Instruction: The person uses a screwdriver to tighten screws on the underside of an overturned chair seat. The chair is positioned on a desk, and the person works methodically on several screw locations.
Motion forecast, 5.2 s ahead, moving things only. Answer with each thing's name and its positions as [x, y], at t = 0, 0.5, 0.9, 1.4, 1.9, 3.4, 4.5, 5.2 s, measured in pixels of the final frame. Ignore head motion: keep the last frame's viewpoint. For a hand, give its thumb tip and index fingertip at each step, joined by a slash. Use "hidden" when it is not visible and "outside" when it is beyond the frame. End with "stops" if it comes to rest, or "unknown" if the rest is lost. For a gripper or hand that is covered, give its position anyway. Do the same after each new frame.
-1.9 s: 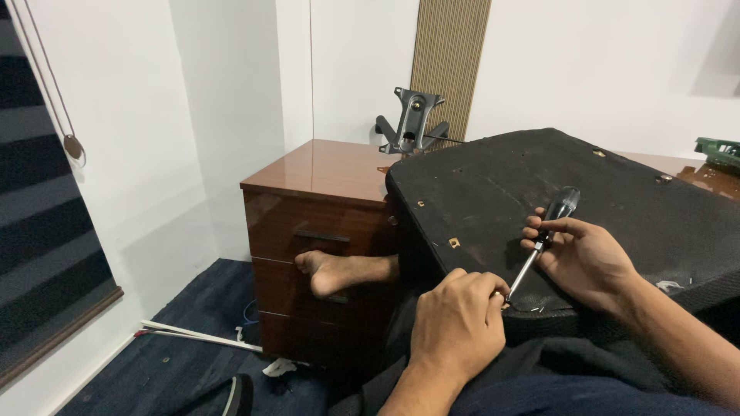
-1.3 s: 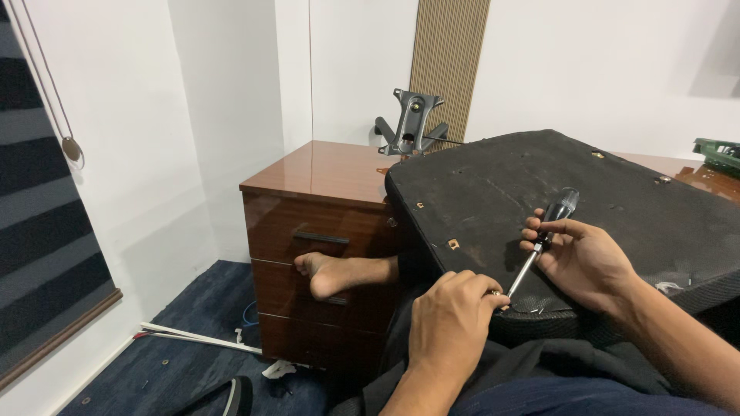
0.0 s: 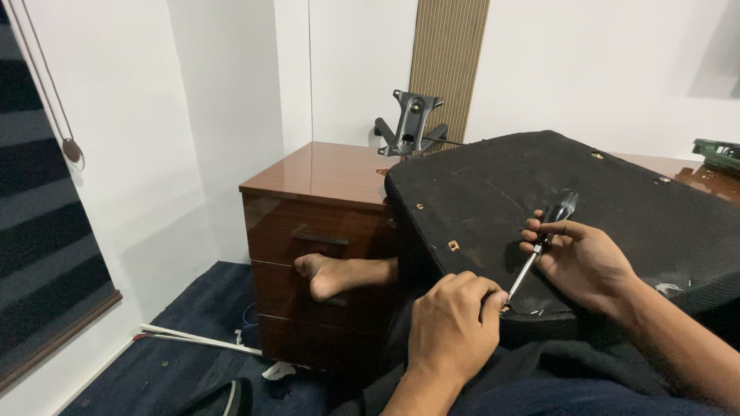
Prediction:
left hand: [504, 293]/[495, 300] [505, 288]/[498, 300] [497, 299]/[496, 302] [498, 294]/[498, 301] [503, 296]/[486, 305] [499, 295]/[489, 299] [505, 294]/[490, 306] [494, 286]/[480, 289]

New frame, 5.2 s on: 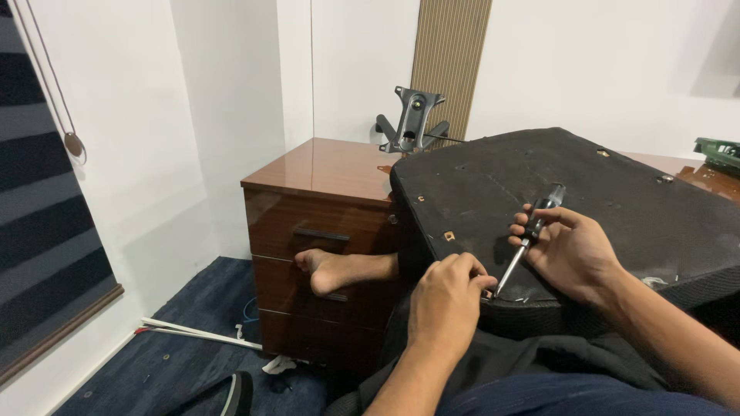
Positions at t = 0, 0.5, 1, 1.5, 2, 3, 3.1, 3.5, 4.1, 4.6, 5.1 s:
black-handled screwdriver: [530, 236] [524, 237] [524, 238] [525, 235] [525, 236] [517, 253] [518, 255] [519, 258] [525, 253] [539, 248] [549, 241]
small metal screw: [488, 291] [482, 290] [481, 289] [482, 289] [477, 283] [479, 249] [479, 249] [477, 258] [483, 250] [499, 245] [513, 228]
left hand: [492, 278]/[478, 282] [485, 284]/[477, 284] [486, 275]/[482, 277] [489, 275]/[476, 279] [480, 263]/[475, 267] [482, 255]/[477, 248] [479, 256]/[471, 250] [480, 265]/[476, 256] [479, 263]/[478, 252] [499, 268]/[430, 285] [499, 272]/[437, 291]
right hand: [544, 212]/[529, 210] [530, 219]/[521, 210] [532, 218]/[521, 210] [530, 218]/[520, 210] [530, 219]/[521, 210] [487, 241]/[475, 238] [486, 244]/[472, 239] [482, 256]/[472, 243] [487, 242]/[482, 230] [504, 230]/[502, 227] [519, 207]/[519, 226]

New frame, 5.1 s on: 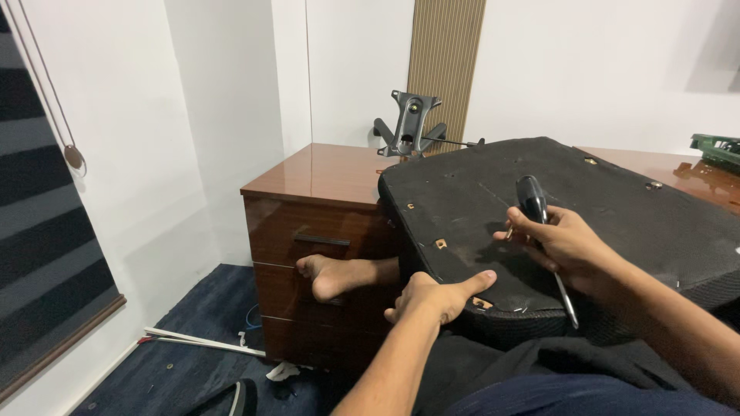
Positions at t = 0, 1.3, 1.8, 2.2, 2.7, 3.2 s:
left hand: [497, 276]/[437, 295] [515, 244]/[507, 238] [512, 237]/[507, 240] [519, 236]/[503, 237] [515, 229]/[506, 238] [514, 231]/[505, 232]
right hand: [515, 210]/[517, 230] [519, 234]/[531, 223] [516, 220]/[529, 216] [512, 223]/[531, 210] [517, 212]/[528, 214] [515, 221]/[531, 211]

